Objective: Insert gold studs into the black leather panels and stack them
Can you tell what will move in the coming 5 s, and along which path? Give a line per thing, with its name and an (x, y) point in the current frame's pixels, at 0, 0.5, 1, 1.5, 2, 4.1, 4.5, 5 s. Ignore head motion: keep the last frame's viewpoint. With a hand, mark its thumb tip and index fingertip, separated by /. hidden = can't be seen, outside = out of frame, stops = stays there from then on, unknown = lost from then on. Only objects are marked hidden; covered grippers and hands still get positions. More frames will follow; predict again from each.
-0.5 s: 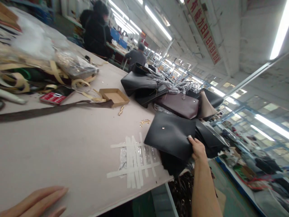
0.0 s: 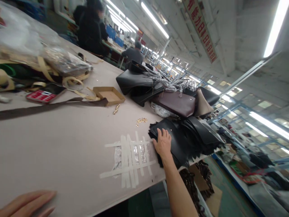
black leather panel: (176, 140) (165, 139) stops
black leather panel: hidden hidden hidden hidden hidden (45, 177) (52, 180) (54, 180)
right hand: (154, 139)/(158, 129) (156, 131)/(162, 127) outside unknown

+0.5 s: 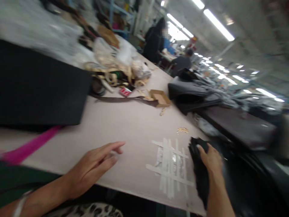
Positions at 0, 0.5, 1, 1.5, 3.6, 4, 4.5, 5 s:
black leather panel: (38, 87) (38, 87) (38, 87) (25, 98) (121, 146) (120, 149) (121, 149) (116, 147)
handful of gold studs: hidden (85, 161) (41, 158) hidden hidden hidden hidden hidden
left hand: (114, 157)/(124, 144) (79, 145)/(102, 133) (30, 133)/(71, 132) outside (96, 173)/(126, 149) (99, 175)/(124, 154) (99, 179)/(124, 155) (108, 172)/(124, 155)
right hand: (200, 146)/(207, 145) (98, 165)/(93, 152) (54, 164)/(48, 164) (37, 94)/(31, 95) (143, 140)/(142, 141) (179, 135)/(177, 133) (179, 134)/(177, 134) (177, 131)/(180, 132)

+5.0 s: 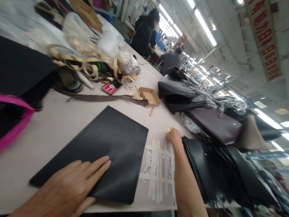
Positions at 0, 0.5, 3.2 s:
black leather panel: (102, 156) (108, 156) (200, 164)
left hand: (90, 188)/(111, 164) (101, 196)/(109, 169) (70, 161)/(112, 143)
right hand: (168, 132)/(170, 133) (119, 158)/(118, 160) (178, 172)/(180, 161)

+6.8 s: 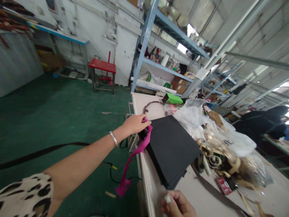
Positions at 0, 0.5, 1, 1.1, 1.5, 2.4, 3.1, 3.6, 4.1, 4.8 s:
black leather panel: (172, 146) (172, 146) (172, 146) (172, 146) (173, 147) (200, 216) outside outside outside outside
black leather panel: hidden hidden hidden hidden hidden (195, 160) (203, 189) stops
pink fabric strip: (138, 149) (134, 133) (129, 166) stops
left hand: (150, 123)/(148, 119) (142, 104)/(139, 103) (153, 127)/(148, 120) (157, 126)/(150, 120) (162, 133)/(156, 125) (177, 196)/(180, 178) outside outside outside outside

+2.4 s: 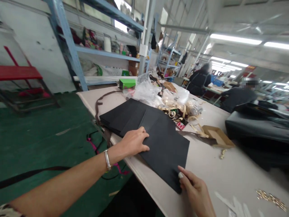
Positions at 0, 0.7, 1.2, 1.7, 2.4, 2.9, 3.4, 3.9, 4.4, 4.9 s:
black leather panel: (165, 151) (177, 166) (188, 171) (193, 183) (190, 189) (191, 180) (199, 188) (198, 191) (202, 194) (199, 193)
black leather panel: (151, 121) (162, 135) stops
left hand: (147, 150)/(148, 139) (151, 186)/(147, 177) (182, 174)/(169, 176) (187, 179)/(178, 187) (186, 188)/(181, 202) unknown
right hand: (180, 174)/(177, 169) (196, 186)/(189, 176) (183, 159)/(180, 158) (190, 170)/(185, 170) (190, 188)/(189, 191) (190, 185)/(193, 186) (229, 196)/(222, 189) (260, 194)/(254, 192) (261, 194)/(261, 193) (248, 194)/(244, 193)

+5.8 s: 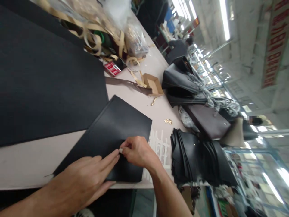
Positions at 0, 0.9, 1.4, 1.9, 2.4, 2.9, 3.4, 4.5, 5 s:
black leather panel: (115, 140) (123, 144) (156, 154) (185, 163) stops
black leather panel: (50, 90) (50, 90) (50, 90) (50, 90) (50, 90) (50, 90) (50, 90) (66, 160) (95, 137)
handful of gold studs: hidden hidden (121, 184) (114, 172) (96, 173) hidden hidden hidden hidden
left hand: (107, 176)/(120, 159) (105, 168)/(121, 164) (131, 163)/(138, 161) (120, 152)/(131, 145) (106, 162)/(118, 143) (93, 164)/(99, 159) outside unknown
right hand: (124, 150)/(120, 153) (123, 187)/(129, 163) unknown

